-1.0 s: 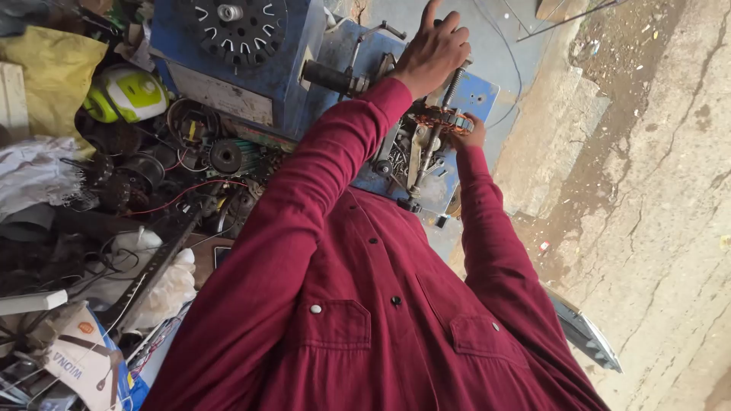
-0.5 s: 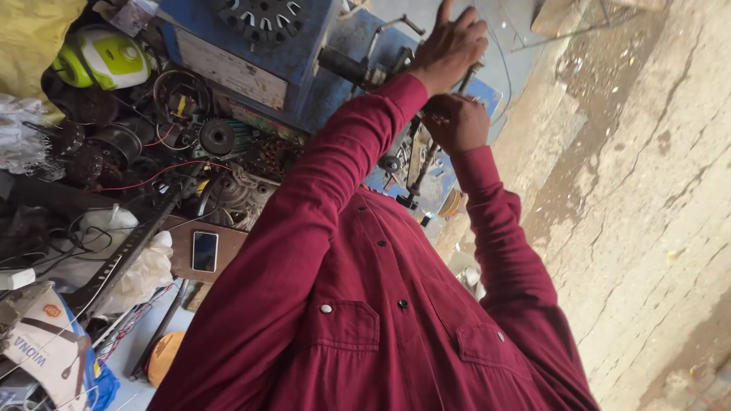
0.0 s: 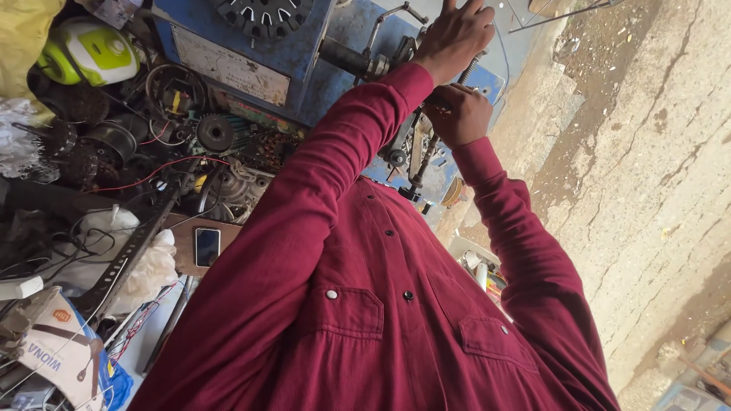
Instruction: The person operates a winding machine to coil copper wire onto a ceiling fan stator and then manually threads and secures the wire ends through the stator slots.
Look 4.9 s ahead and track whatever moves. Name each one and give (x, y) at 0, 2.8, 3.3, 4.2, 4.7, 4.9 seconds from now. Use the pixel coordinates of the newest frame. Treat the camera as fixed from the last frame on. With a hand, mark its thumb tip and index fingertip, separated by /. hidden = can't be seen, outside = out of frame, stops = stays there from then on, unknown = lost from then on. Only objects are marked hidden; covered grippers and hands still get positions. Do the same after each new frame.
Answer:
copper-wound ceiling fan stator: (450, 103) (436, 105) (434, 98) (433, 113) stops
right hand: (424, 105)/(429, 98) (449, 102)/(441, 94) (446, 97)/(437, 93) (446, 74)/(452, 77) (464, 88)/(442, 93) (462, 87)/(440, 88)

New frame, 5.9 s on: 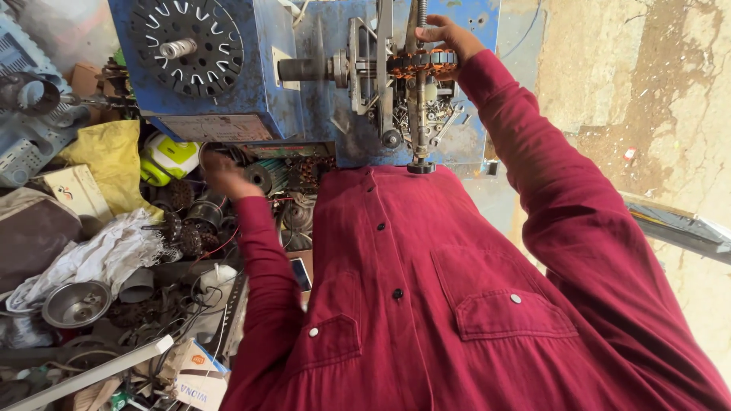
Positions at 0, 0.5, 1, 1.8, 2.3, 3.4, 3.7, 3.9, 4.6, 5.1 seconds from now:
copper-wound ceiling fan stator: (425, 64) (425, 64) (425, 64) (429, 59) (429, 58) (432, 56) (428, 63) (427, 68) (428, 73) (426, 97)
left hand: (210, 152)/(219, 154) (132, 91)/(143, 73) (139, 92)/(150, 76) (136, 86)/(146, 70) (136, 82)/(150, 64) (123, 69)/(137, 60) (121, 69)/(135, 61) (120, 77)/(132, 67) (121, 95)/(137, 88) (151, 111)/(150, 102)
right hand: (419, 33)/(428, 17) (421, 30)/(426, 13) (422, 29)/(428, 14) (425, 24)/(427, 10) (425, 21)/(425, 9) (427, 11)/(429, 0) (423, 12)/(431, 4) (420, 12)/(427, 6) (419, 18)/(427, 3) (422, 57)/(427, 47)

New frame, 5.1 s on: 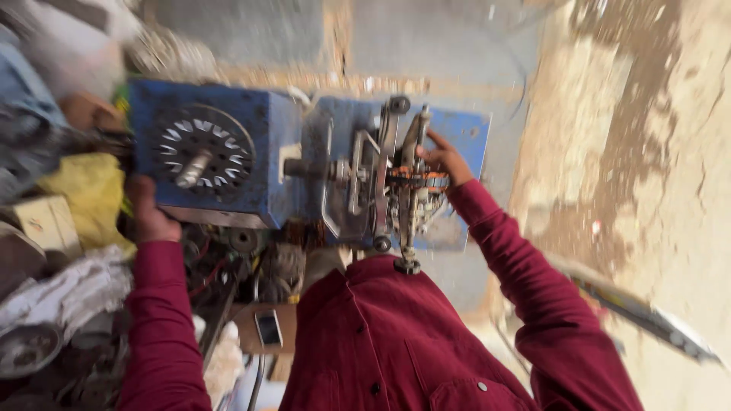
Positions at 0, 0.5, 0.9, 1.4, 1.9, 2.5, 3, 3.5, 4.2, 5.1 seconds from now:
copper-wound ceiling fan stator: (418, 179) (414, 175) (423, 152) (424, 151) (427, 153) stops
left hand: (144, 184)/(141, 168) (148, 194)/(154, 183) (139, 178)/(143, 166) (125, 181)/(129, 170) (129, 184)/(141, 178) (132, 176)/(136, 171) (135, 176)/(144, 178) (133, 181)/(142, 188) (133, 182)/(145, 178) (134, 174)/(131, 161)
right hand: (419, 151)/(423, 132) (413, 155)/(417, 135) (429, 133)/(427, 112) (428, 131)/(432, 108) (431, 131)/(433, 110) (430, 131)/(431, 110) (431, 131)/(430, 110) (430, 131)/(433, 110) (429, 132)/(430, 112) (429, 134)/(428, 113)

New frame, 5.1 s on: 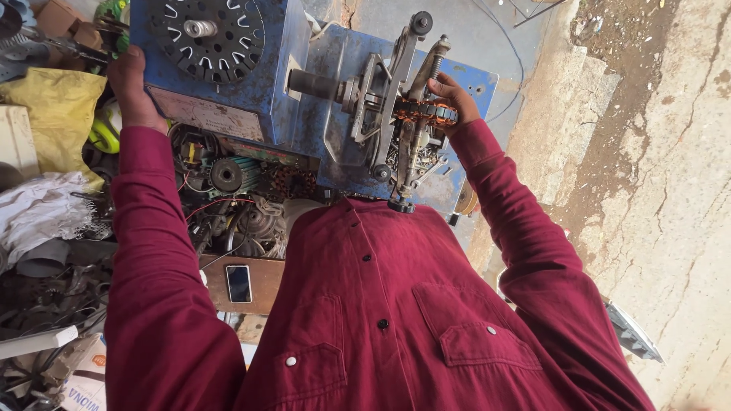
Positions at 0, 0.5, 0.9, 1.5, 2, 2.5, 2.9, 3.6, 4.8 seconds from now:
left hand: (134, 58)/(130, 54) (136, 60)/(131, 55) (136, 59)/(130, 53) (136, 60)/(134, 56) (136, 58)/(133, 53) (135, 58)/(133, 54) (134, 60)/(134, 50) (131, 53)/(128, 47) (120, 48)/(127, 50)

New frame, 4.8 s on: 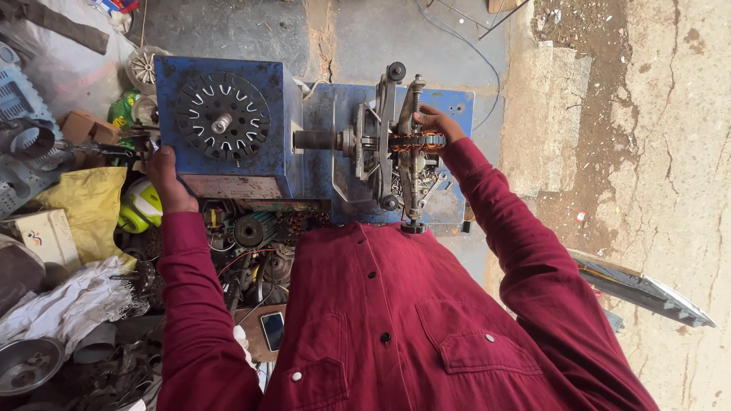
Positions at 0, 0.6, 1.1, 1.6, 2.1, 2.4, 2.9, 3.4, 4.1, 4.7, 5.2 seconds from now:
copper-wound ceiling fan stator: (418, 142) (427, 140) (427, 140) (427, 140) (438, 129) (439, 133) (439, 135) (433, 141) (435, 147) (439, 141) (427, 137)
left hand: (165, 151)/(169, 150) (165, 152)/(161, 145) (355, 169)/(346, 152) (451, 101)/(452, 88) (421, 151)/(414, 152) (432, 143)/(423, 150) (418, 164)/(416, 168) (418, 114)/(412, 116) (421, 112)/(420, 104) (416, 96)/(415, 101) (415, 92)/(414, 96)
right hand: (417, 115)/(419, 107) (436, 115)/(442, 108) (401, 152)/(422, 131) (452, 150)/(471, 128) (437, 138)/(459, 112) (439, 138)/(446, 122) (434, 154)/(435, 140) (410, 169)/(417, 150) (373, 200)/(371, 176) (463, 136)/(459, 132) (438, 145)/(455, 127)

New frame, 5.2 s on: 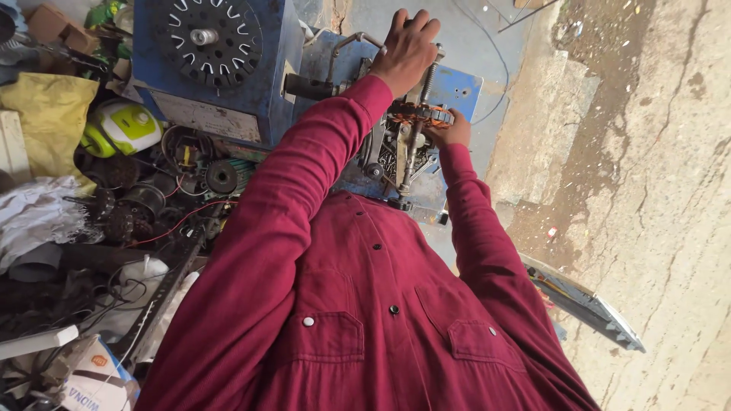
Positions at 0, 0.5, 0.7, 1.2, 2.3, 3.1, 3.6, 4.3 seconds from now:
copper-wound ceiling fan stator: (421, 115) (416, 108) (415, 113) (426, 119) (414, 126) (405, 121) stops
left hand: (420, 55)/(418, 59) (421, 51)/(420, 57) (419, 53)/(419, 57) (453, 79)/(473, 40) (94, 129)/(56, 145) (293, 172)/(291, 174) (200, 161)/(212, 164) (115, 66)/(126, 48)
right hand: (431, 125)/(452, 110) (427, 109)/(416, 102) (421, 111)/(413, 105) (442, 92)/(429, 85) (433, 84)/(423, 86) (427, 86)/(417, 85) stops

